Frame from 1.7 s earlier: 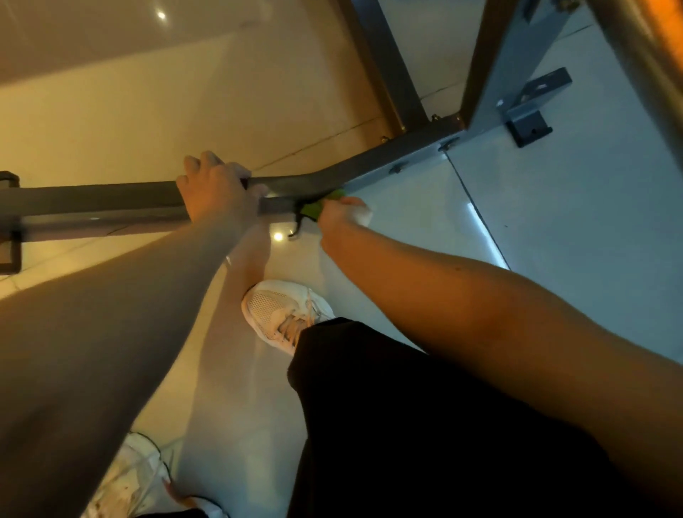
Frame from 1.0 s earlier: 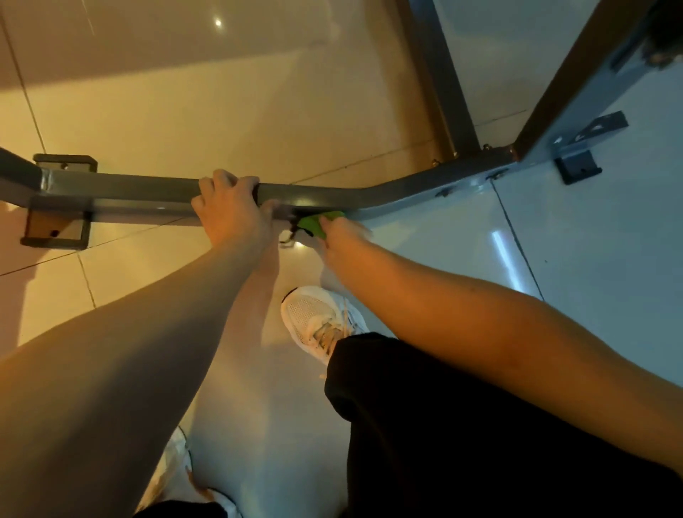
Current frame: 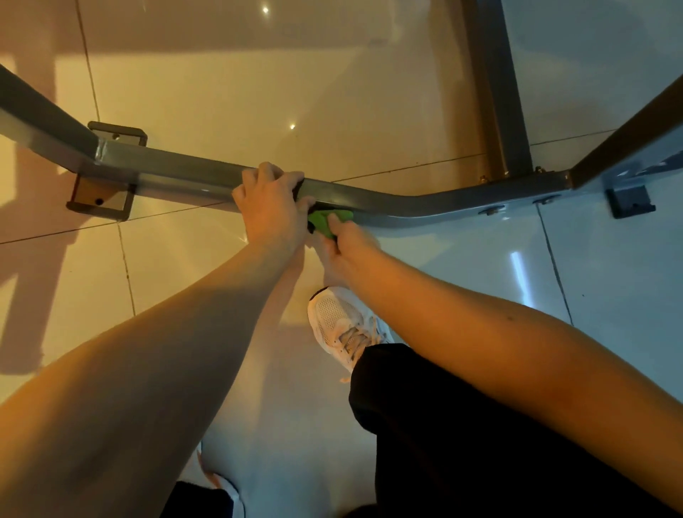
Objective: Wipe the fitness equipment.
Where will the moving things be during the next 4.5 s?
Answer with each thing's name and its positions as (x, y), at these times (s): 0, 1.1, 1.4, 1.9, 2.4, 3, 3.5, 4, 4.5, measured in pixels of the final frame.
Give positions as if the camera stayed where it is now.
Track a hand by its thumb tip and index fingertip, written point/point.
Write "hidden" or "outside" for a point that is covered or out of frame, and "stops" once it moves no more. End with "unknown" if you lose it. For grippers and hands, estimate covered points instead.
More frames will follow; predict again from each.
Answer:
green cloth with black trim: (326, 221) (351, 227) (310, 220) (295, 217) (271, 212) (264, 210) (265, 211) (266, 212) (189, 208)
left hand: (310, 194)/(299, 173) (353, 225)/(349, 220) (313, 219)/(305, 213) (299, 220)/(290, 211) (269, 217)/(260, 202) (265, 208)/(258, 202) (291, 223)/(297, 221) (268, 210)/(262, 205) (180, 210)/(171, 203)
right hand: (333, 228)/(332, 233) (360, 201)/(362, 181) (361, 200)/(363, 181) (364, 205)/(361, 185) (371, 207)/(362, 184) (315, 192)/(314, 162) (274, 189)/(270, 165) (278, 189)/(272, 165) (242, 186)/(243, 175)

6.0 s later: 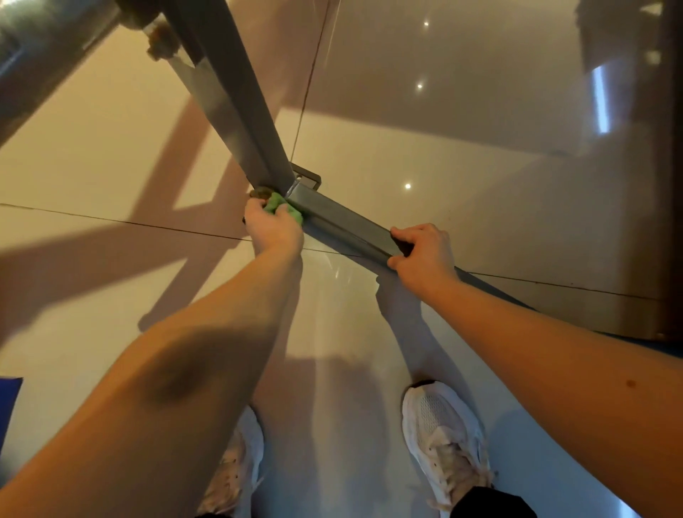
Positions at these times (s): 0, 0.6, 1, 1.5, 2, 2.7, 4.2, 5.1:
green cloth with black trim: (282, 206) (359, 295) (493, 320) outside outside hidden hidden hidden
left hand: (281, 212)/(276, 204) (361, 285)/(357, 279) (496, 296)/(494, 282) outside/(514, 489) outside unknown
right hand: (392, 256)/(395, 225) (470, 248)/(446, 224) (584, 359)/(541, 209) outside/(641, 483) outside unknown

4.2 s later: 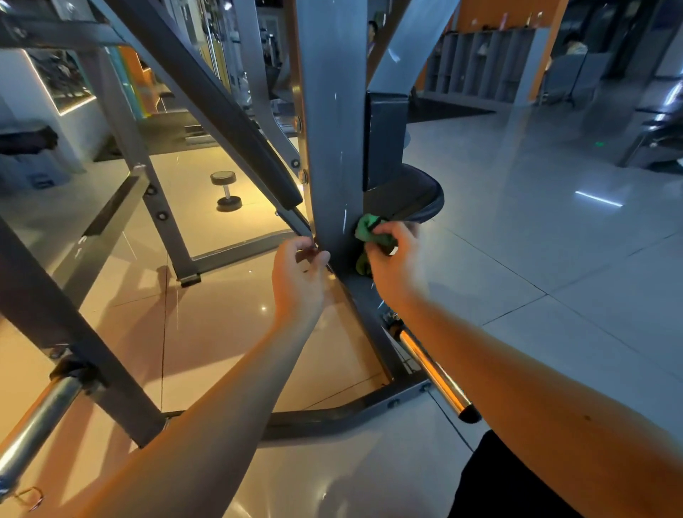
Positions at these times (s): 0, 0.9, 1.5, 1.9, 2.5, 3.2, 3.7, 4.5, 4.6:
green cloth with black trim: (371, 236) (386, 287) (377, 312) (375, 314) (374, 285) (350, 239) (342, 209) (339, 195) (327, 131)
left hand: (324, 252)/(313, 242) (331, 260)/(316, 250) (331, 260)/(317, 248) (331, 261)/(317, 249) (323, 251)/(315, 243) (313, 233)/(309, 225) (311, 213)/(305, 203) (309, 190)/(297, 168) (307, 184)/(300, 155)
right hand: (372, 242)/(377, 229) (387, 289)/(392, 284) (385, 303)/(392, 298) (386, 301)/(394, 297) (376, 277)/(381, 276) (344, 237)/(350, 230) (336, 204)/(339, 202) (335, 201)/(342, 185) (330, 129)/(335, 117)

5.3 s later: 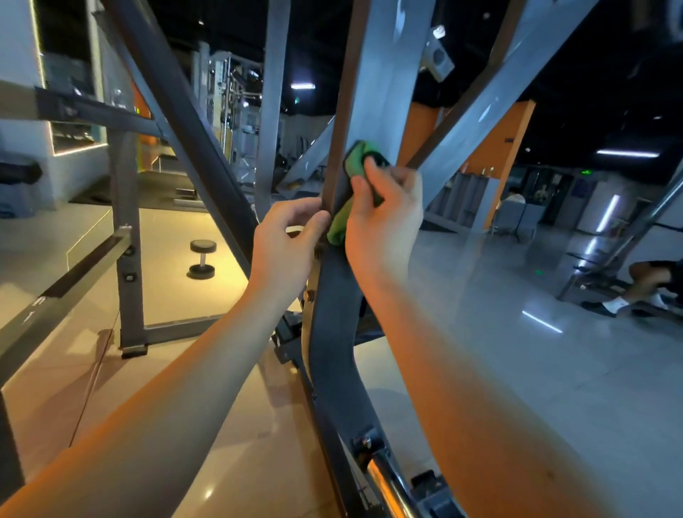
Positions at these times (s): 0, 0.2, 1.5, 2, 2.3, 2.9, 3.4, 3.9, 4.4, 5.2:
green cloth with black trim: (357, 179) (337, 259) (417, 29) outside outside outside outside outside outside outside
left hand: (321, 212)/(323, 202) (323, 211)/(325, 197) (345, 25)/(343, 12) outside outside outside outside outside outside outside
right hand: (362, 176)/(366, 160) (339, 256)/(341, 243) (433, 51)/outside outside outside outside outside/(379, 21) outside/(273, 20) (470, 85)/(419, 98) outside/(385, 21)

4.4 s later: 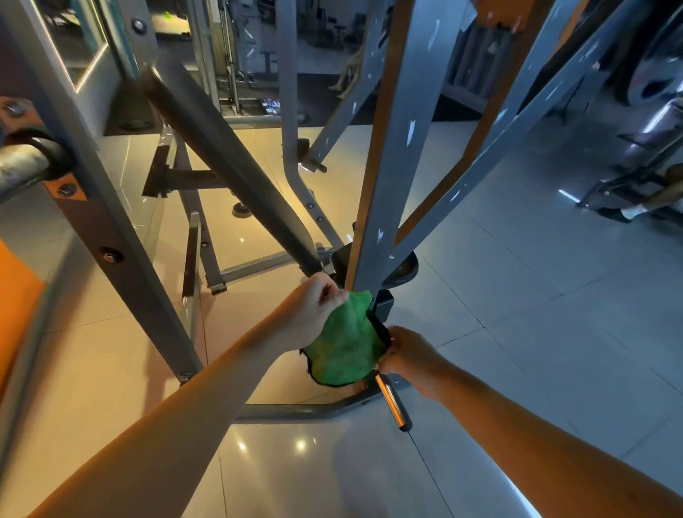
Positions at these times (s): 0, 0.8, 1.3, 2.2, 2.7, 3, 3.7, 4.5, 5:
green cloth with black trim: (345, 344) (364, 332) (378, 264) outside outside outside outside outside outside
left hand: (348, 290)/(341, 300) (348, 315)/(368, 277) (382, 224)/(371, 223) outside outside outside outside (399, 33)/(402, 31) (394, 66)/(395, 61)
right hand: (380, 373)/(372, 353) (368, 308)/(365, 301) (379, 261)/(379, 251) outside outside outside outside outside outside

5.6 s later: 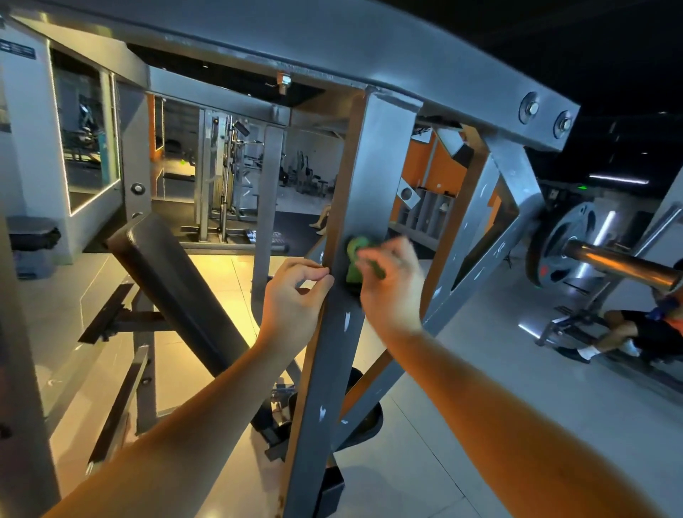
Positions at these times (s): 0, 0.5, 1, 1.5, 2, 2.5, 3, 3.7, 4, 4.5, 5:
green cloth with black trim: (360, 262) (354, 280) (347, 251) (356, 286) (363, 294) (355, 303) (322, 402) (309, 444) (315, 445) (329, 382) (333, 372)
left hand: (329, 276)/(329, 269) (328, 278)/(329, 269) (320, 301)/(323, 297) (318, 328)/(320, 327) (316, 326)/(318, 324) (315, 333)/(317, 331) (312, 342)/(312, 335) (304, 427)/(305, 425) (309, 439)/(319, 434) (305, 368)/(305, 362) (306, 373)/(305, 368)
right hand: (363, 261)/(361, 255) (358, 280)/(353, 278) (355, 245)/(352, 242) (364, 273)/(363, 271) (373, 284)/(369, 284) (363, 297)/(359, 296) (327, 390)/(324, 390) (329, 430)/(334, 430) (321, 439)/(319, 434) (324, 378)/(333, 377) (331, 362)/(339, 366)

